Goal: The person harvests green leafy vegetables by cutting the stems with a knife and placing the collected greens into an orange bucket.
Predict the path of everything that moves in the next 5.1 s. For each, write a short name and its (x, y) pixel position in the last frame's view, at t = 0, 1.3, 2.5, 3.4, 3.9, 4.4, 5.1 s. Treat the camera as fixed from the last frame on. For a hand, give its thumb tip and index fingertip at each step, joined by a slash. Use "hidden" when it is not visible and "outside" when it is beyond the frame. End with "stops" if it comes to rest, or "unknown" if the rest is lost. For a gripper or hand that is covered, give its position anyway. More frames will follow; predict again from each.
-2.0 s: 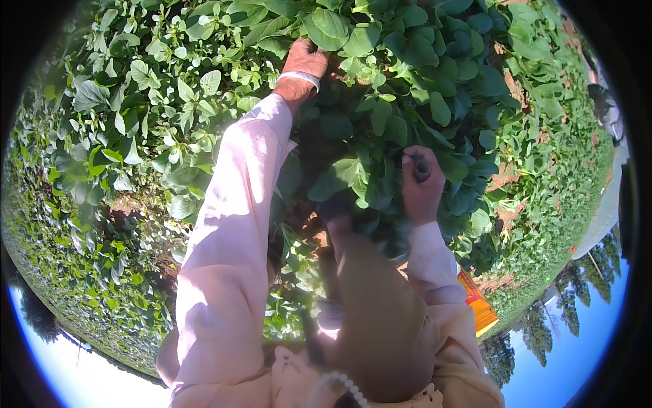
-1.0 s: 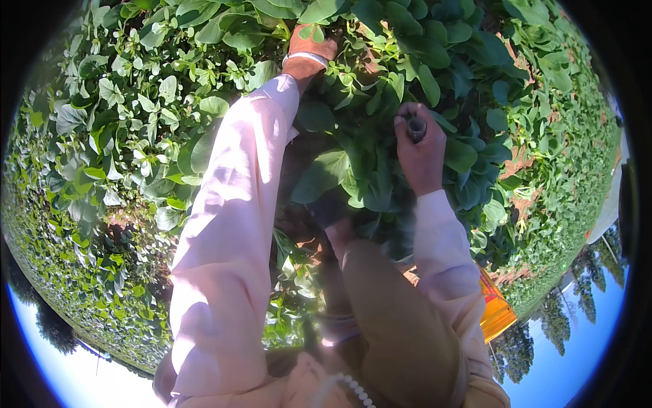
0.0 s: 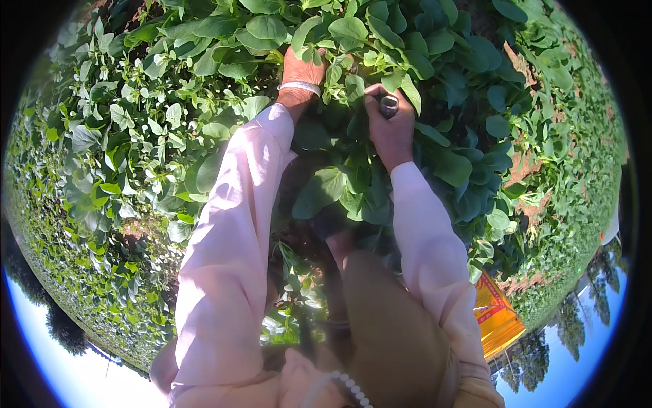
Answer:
harvesting knife with round handle: (387, 105) (373, 150) (322, 154) (305, 114) (307, 105) (302, 117) (296, 92)
bunch of small leafy sprigs: (339, 71) (315, 78) (228, 87) (217, 81) (233, 59) (208, 74) (223, 61)
left hand: (320, 51)/(319, 45) (289, 88)/(288, 78) (236, 104)/(237, 98) (219, 86)/(210, 92) (275, 64)/(256, 56) (225, 77)/(222, 86) (249, 70)/(248, 70)
right hand: (369, 100)/(370, 97) (378, 164)/(380, 157) (328, 168)/(326, 156) (312, 127)/(311, 119) (309, 117)/(310, 109) (304, 125)/(304, 116) (291, 102)/(290, 89)

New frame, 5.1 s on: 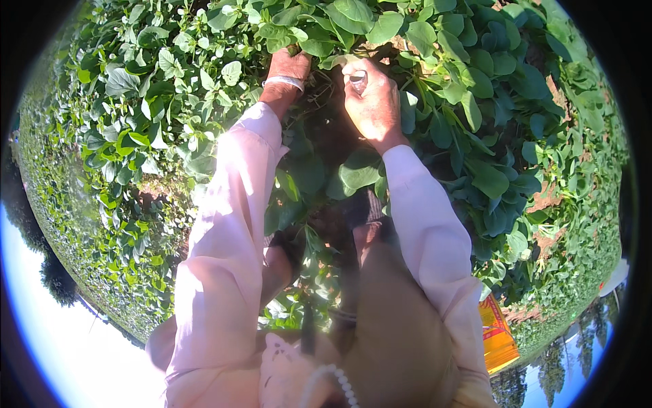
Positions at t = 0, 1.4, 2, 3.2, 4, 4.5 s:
bunch of small leafy sprigs: (283, 35) (361, 17) (373, 23) (385, 7) (337, 20) (363, 17)
left hand: (309, 49)/(306, 49) (368, 42)/(366, 40) (368, 31)/(364, 24) (410, 31)/(400, 26) (371, 28)/(355, 29) (402, 26)/(383, 32)
right hand: (350, 88)/(352, 75) (440, 39)/(435, 26) (457, 59)/(446, 50) (472, 77)/(470, 64) (470, 79)/(461, 70) (480, 74)/(478, 62)

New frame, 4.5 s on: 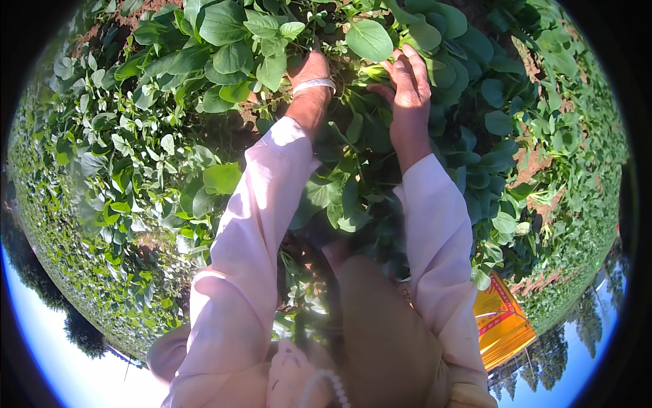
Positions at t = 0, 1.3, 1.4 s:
bunch of small leafy sprigs: (282, 39) (294, 28) (270, 33)
left hand: (320, 35)/(310, 45) (334, 27)/(326, 25) (316, 17)/(318, 20)

